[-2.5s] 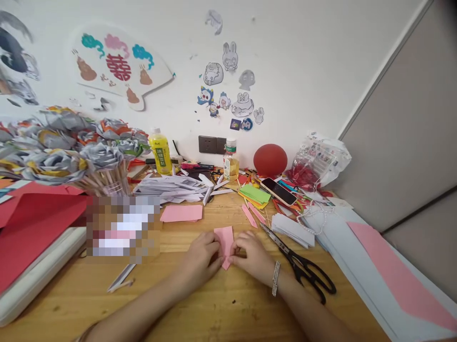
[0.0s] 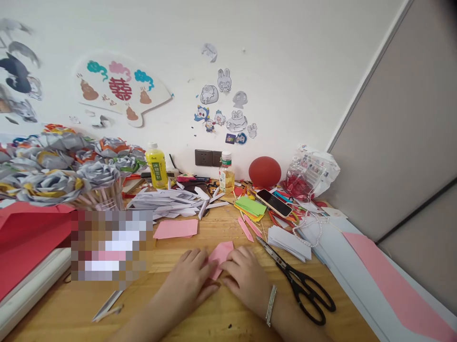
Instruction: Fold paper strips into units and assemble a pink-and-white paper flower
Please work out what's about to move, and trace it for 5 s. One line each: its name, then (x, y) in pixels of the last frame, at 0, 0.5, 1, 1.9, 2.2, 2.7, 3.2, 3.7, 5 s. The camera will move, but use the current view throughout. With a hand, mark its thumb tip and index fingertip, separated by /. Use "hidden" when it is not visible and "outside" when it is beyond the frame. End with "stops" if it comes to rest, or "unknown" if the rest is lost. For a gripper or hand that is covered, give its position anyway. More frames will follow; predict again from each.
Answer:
pink folding paper: (219, 258) (220, 263) (221, 269) (221, 270) (220, 277) stops
left hand: (214, 283)/(218, 270) (212, 271)/(213, 274) unknown
right hand: (225, 276)/(222, 271) (227, 271)/(224, 275) (228, 286)/(226, 285) (222, 282)/(227, 279) (223, 295)/(225, 288) (221, 288)/(226, 284) (221, 288)/(226, 284) (218, 297)/(227, 284) (224, 297)/(225, 271)

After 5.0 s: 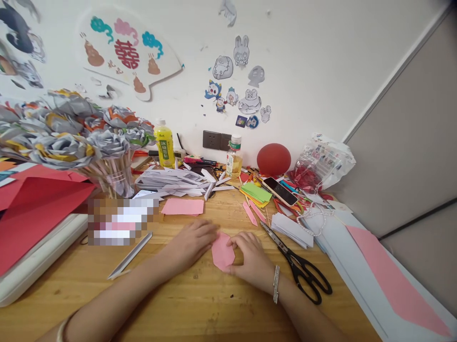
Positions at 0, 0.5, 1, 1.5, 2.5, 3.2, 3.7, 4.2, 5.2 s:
pink folding paper: (223, 252) (226, 243) (226, 242) (228, 240) (226, 239) (228, 241) (231, 257) (225, 243) (221, 243)
left hand: (212, 244)/(219, 237) (213, 246)/(211, 252) (217, 245)/(212, 252) (217, 239)/(214, 243) (226, 269)/(231, 254) (227, 270)/(231, 251) (228, 287)/(231, 263) (217, 259)/(218, 243) (208, 244)/(207, 252)
right hand: (226, 271)/(228, 248) (238, 252)/(236, 249) (237, 248)/(237, 250) (236, 245)/(240, 249) (236, 244)/(241, 245) (243, 243)/(238, 240) (245, 246)/(230, 235) (236, 246)/(234, 242) (231, 247)/(234, 249)

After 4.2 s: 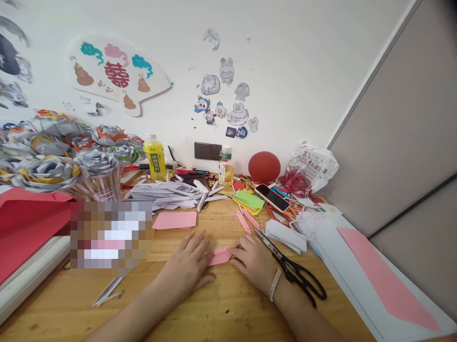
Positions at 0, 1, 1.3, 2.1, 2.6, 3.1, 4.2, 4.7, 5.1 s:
left hand: (212, 274)/(213, 256) (202, 258)/(202, 267) (202, 258)/(202, 267) (200, 254)/(201, 258) (212, 284)/(223, 267) (210, 280)/(217, 268) (204, 262)/(203, 266) (207, 248)/(204, 254) (207, 253)/(202, 255)
right hand: (231, 258)/(229, 255) (226, 260)/(229, 262) (227, 259)/(229, 265) (226, 255)/(229, 258) (227, 253)/(229, 255) (231, 253)/(231, 252) (223, 258)/(225, 263) (226, 248)/(230, 252) (219, 259)/(225, 254)

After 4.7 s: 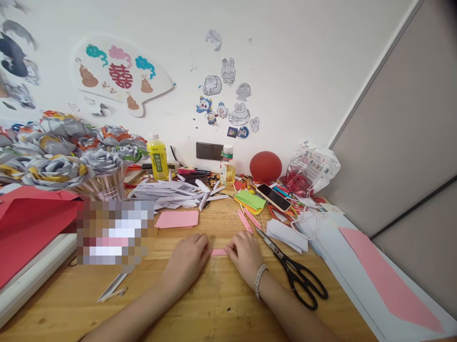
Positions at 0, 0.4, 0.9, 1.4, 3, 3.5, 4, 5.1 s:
pink folding paper: (219, 253) (218, 255) (219, 259) (219, 261) (224, 250) (224, 248) (227, 238) (233, 247)
folded white paper strip: hidden hidden hidden hidden hidden hidden (188, 176) (231, 242)
left hand: (208, 246)/(206, 252) (209, 251)/(204, 254) (212, 257)/(210, 266) (212, 262)/(209, 271) (168, 197)/(165, 198) (169, 191)/(175, 188) (188, 184)/(184, 190) (237, 248)/(233, 264)
right hand: (227, 247)/(232, 251) (221, 257)/(226, 252) (219, 259)/(223, 263) (226, 260)/(222, 263) (234, 249)/(229, 254) (234, 248)/(235, 252) (236, 240)/(235, 245) (233, 247)/(237, 261)

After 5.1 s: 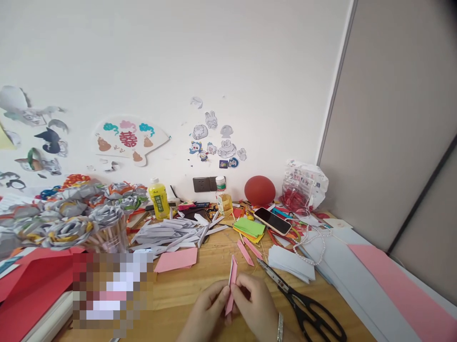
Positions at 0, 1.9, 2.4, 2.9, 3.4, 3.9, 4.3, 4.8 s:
pink folding paper: (232, 285) (234, 289) (168, 227) (172, 237) (177, 246) (207, 270) (224, 279) (228, 305)
folded white paper strip: (230, 279) (228, 294) (166, 224) hidden hidden hidden hidden hidden
folded white paper strip: hidden hidden hidden hidden (167, 266) (213, 295) (227, 302) (224, 301)
left hand: (234, 286)/(234, 307) (235, 295)/(238, 314) (170, 235)/(168, 231) unknown
right hand: (232, 286)/(238, 302) (227, 288)/(232, 300) (232, 283)/(231, 281) (233, 286)/(231, 285) (234, 289)/(231, 289) (227, 282)/(226, 285) (231, 274)/(240, 288) (229, 284)/(228, 267)

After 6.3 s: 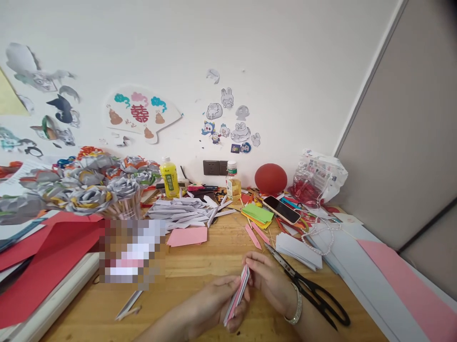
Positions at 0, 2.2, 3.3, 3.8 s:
pink folding paper: (236, 297) hidden (188, 220) hidden
folded white paper strip: (235, 295) hidden (189, 217) hidden
folded white paper strip: hidden hidden (240, 246) (228, 249)
left hand: (244, 276)/(249, 297) (172, 214)/(171, 208) (189, 224)/(186, 229) (185, 221)/(184, 215)
right hand: (244, 259)/(244, 266) (236, 270)/(235, 272) (238, 265)/(238, 241) (240, 279)/(231, 254)

